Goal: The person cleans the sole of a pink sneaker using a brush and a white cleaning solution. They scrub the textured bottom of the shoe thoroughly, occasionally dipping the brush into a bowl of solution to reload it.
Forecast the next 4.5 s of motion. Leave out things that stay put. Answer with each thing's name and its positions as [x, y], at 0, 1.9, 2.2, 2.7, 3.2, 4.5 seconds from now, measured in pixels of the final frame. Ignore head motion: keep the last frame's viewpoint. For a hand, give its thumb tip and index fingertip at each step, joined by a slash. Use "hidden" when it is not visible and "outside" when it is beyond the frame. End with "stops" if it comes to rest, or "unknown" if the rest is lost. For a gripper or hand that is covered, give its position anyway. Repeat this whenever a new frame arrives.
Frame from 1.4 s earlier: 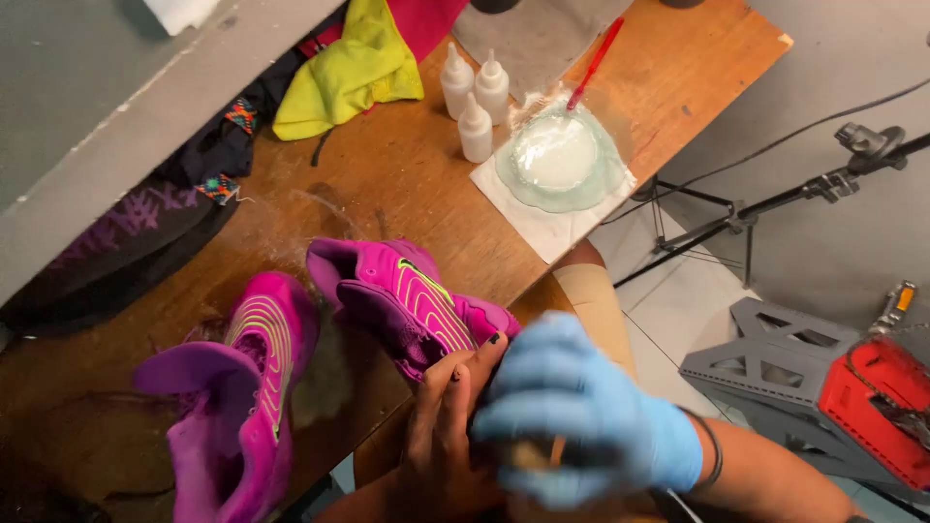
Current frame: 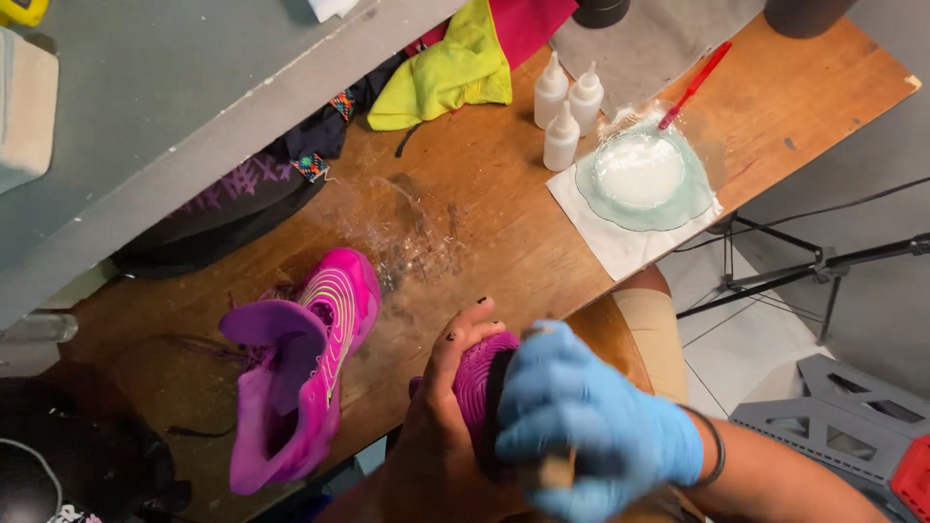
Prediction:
pink sneaker: [482, 385] [432, 416] [419, 417] [406, 397] [429, 382] [486, 341]
wooden brush with black bristles: [535, 429] [471, 349] [475, 380] [490, 395] [502, 432] [528, 447]
left hand: [543, 458]/[483, 312] [440, 455]/[334, 347] [428, 462]/[324, 347] [379, 412]/[320, 350] [361, 321]/[385, 254] [455, 250]/[480, 227]
right hand: [529, 486]/[507, 450] [470, 385]/[472, 365] [481, 418]/[468, 392] [485, 421]/[479, 380] [487, 429]/[476, 388] [503, 447]/[494, 425]

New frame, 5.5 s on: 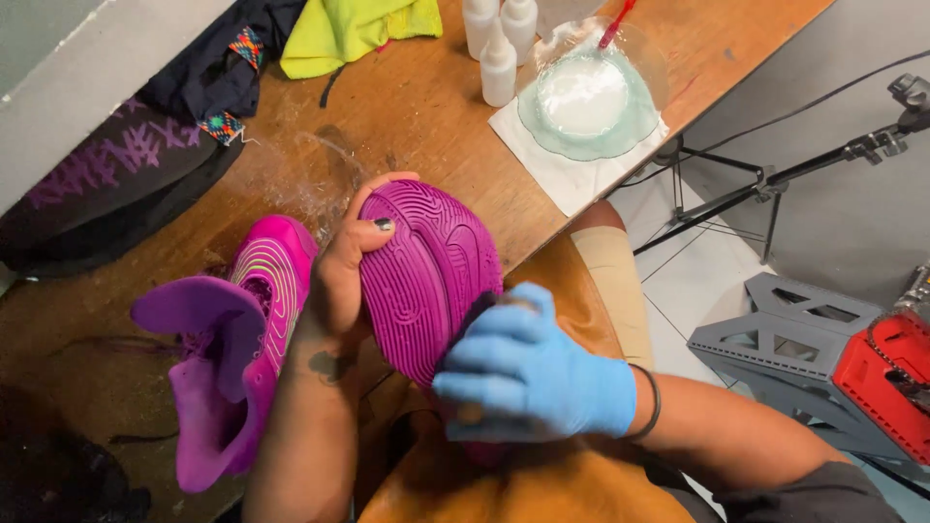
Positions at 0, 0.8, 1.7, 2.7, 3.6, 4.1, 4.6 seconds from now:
pink sneaker: [436, 305] [399, 327] [414, 297] [439, 341] [425, 364] [432, 358] [440, 361]
wooden brush with black bristles: [480, 370] [477, 206] [503, 202] stops
red toothbrush: [618, 22] [618, 22] [622, 18] [503, 293] [461, 287] [479, 271] [469, 308]
left hand: [389, 234]/[415, 177] [297, 245]/[323, 181] [355, 198]/[377, 160] [363, 243]/[397, 213] [362, 266]/[395, 230] [371, 256]/[402, 226] [382, 262]/[411, 230]
right hand: [452, 402]/[445, 362] [458, 219]/[485, 208] [673, 13]/outside [551, 329]/[520, 339] [495, 298]/[485, 301] [508, 290]/[490, 282] [501, 292]/[482, 285]

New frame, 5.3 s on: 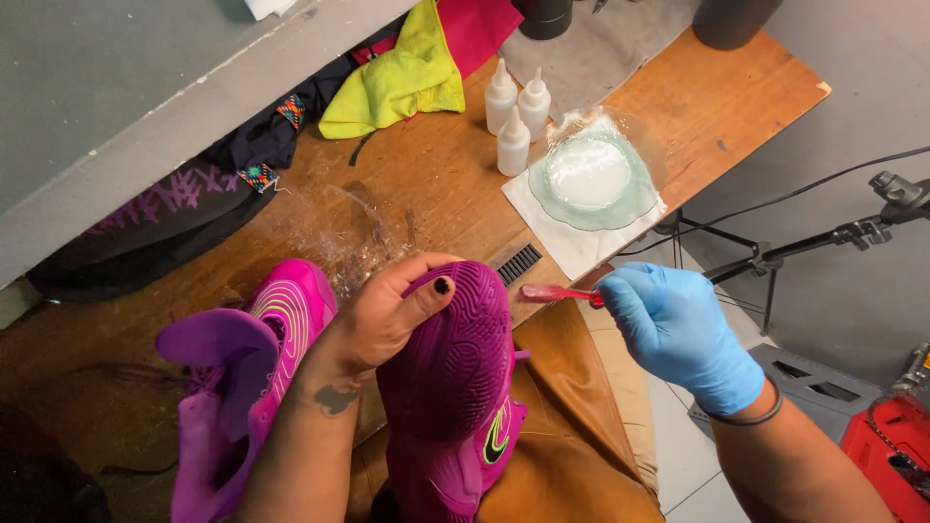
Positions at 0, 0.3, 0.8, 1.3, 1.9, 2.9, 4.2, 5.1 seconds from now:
pink sneaker: [450, 392] [472, 393] [498, 389] [504, 397] [489, 395] [476, 387] [457, 392] [454, 360]
red toothbrush: [574, 295] [554, 359] [598, 325] [614, 311] [587, 319] [530, 381] [560, 313] [545, 300]
left hand: [451, 277]/[473, 263] [504, 267]/[511, 266] [552, 272]/[552, 270] [563, 276]/[561, 275] [532, 276]/[534, 271] [491, 255]/[497, 257] [460, 265]/[469, 263] [415, 241]/[421, 247]
right hand: [605, 281]/[612, 312] [592, 302]/[631, 335] [642, 273]/[688, 310] [652, 265]/[701, 301] [631, 283]/[677, 315] [573, 343]/[610, 375] [582, 301]/[606, 338] [589, 298]/[601, 321]

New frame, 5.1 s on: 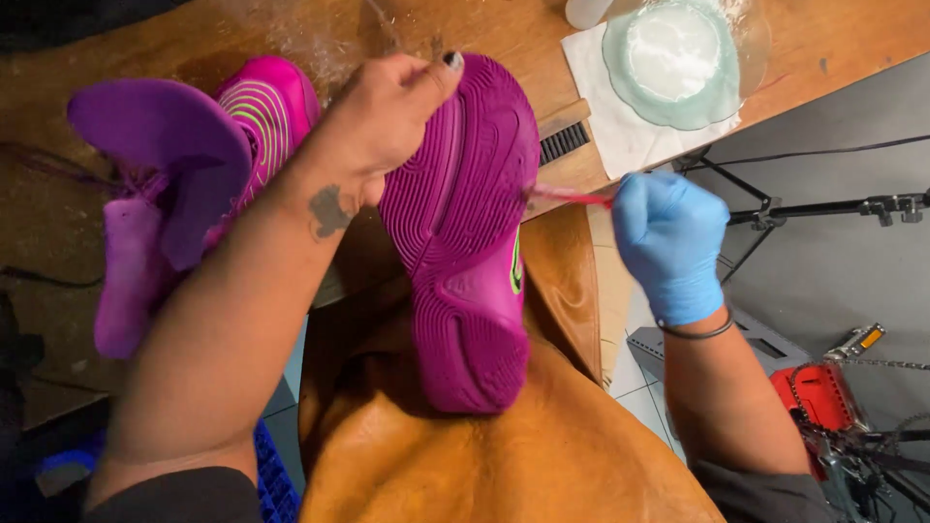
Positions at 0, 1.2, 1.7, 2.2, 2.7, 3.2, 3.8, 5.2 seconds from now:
pink sneaker: [465, 240] [513, 278] [516, 271] [519, 270] [529, 273] [529, 271] [529, 276] [534, 271]
red toothbrush: [581, 198] [571, 268] [563, 270] [518, 317] [534, 305] [569, 285] [546, 307] [589, 271]
left hand: [460, 74]/[455, 91] [499, 121]/[496, 97] [505, 119]/[503, 92] [507, 116]/[503, 91] [517, 123]/[511, 89] [518, 122]/[512, 87] [515, 123]/[510, 88] [528, 119]/[517, 82]
right hand: [632, 207]/[638, 235] [610, 220]/[665, 258] [595, 213]/[641, 236] [563, 248]/[609, 267] [576, 236]/[626, 256] [615, 237]/[649, 271] [594, 247]/[629, 273] [626, 235]/[665, 267]

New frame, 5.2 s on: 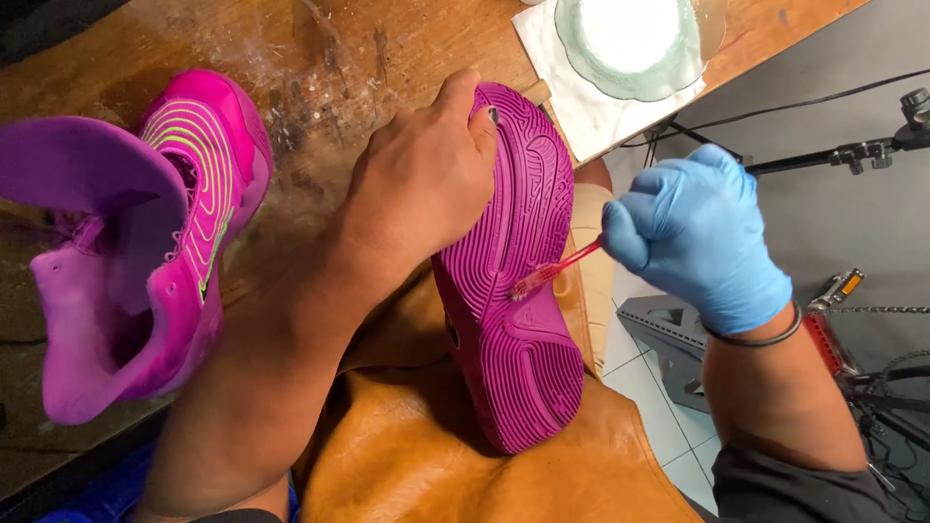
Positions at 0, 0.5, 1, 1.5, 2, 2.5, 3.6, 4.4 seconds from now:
pink sneaker: [510, 269] [513, 270] [514, 267] [507, 264] [482, 274] [469, 270] [450, 265] [468, 261]
red toothbrush: [567, 261] [526, 321] [527, 373] [556, 294] [516, 308] [534, 288] [508, 247] [532, 363]
left hand: [482, 111]/[467, 70] [494, 110]/[480, 76] [499, 108]/[481, 106] [482, 104]/[465, 72] [435, 124]/[424, 87] [414, 124]/[403, 87] [391, 116]/[393, 91] [413, 116]/[408, 87]
right hand: [600, 220]/[644, 248] [563, 257]/[614, 278] [561, 287]/[618, 302] [606, 254]/[640, 285] [570, 257]/[593, 289] [577, 250]/[601, 274] [536, 225]/[552, 267] [562, 308]/[605, 335]

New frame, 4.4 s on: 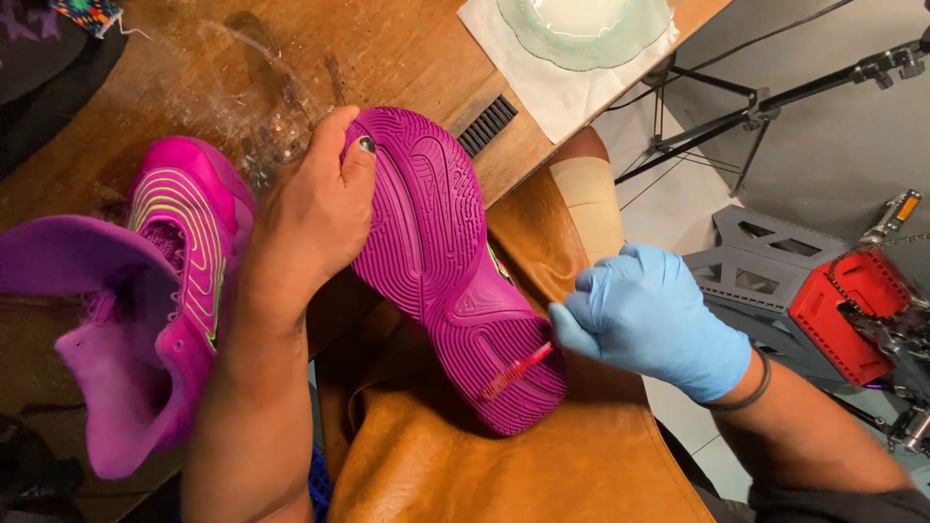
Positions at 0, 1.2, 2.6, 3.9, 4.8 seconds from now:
pink sneaker: [448, 272] [413, 304] [457, 364] stops
red toothbrush: [530, 362] outside [546, 316] [562, 297] [532, 334]
left hand: [359, 143]/[357, 112] [432, 435]/[407, 374] [485, 260]/[513, 224] [491, 257]/[521, 222] [485, 251]/[516, 217]
right hand: [553, 302]/[603, 323] [341, 33]/[319, 117] [586, 263]/[613, 302] [594, 271]/[615, 302] [585, 288]/[601, 319]

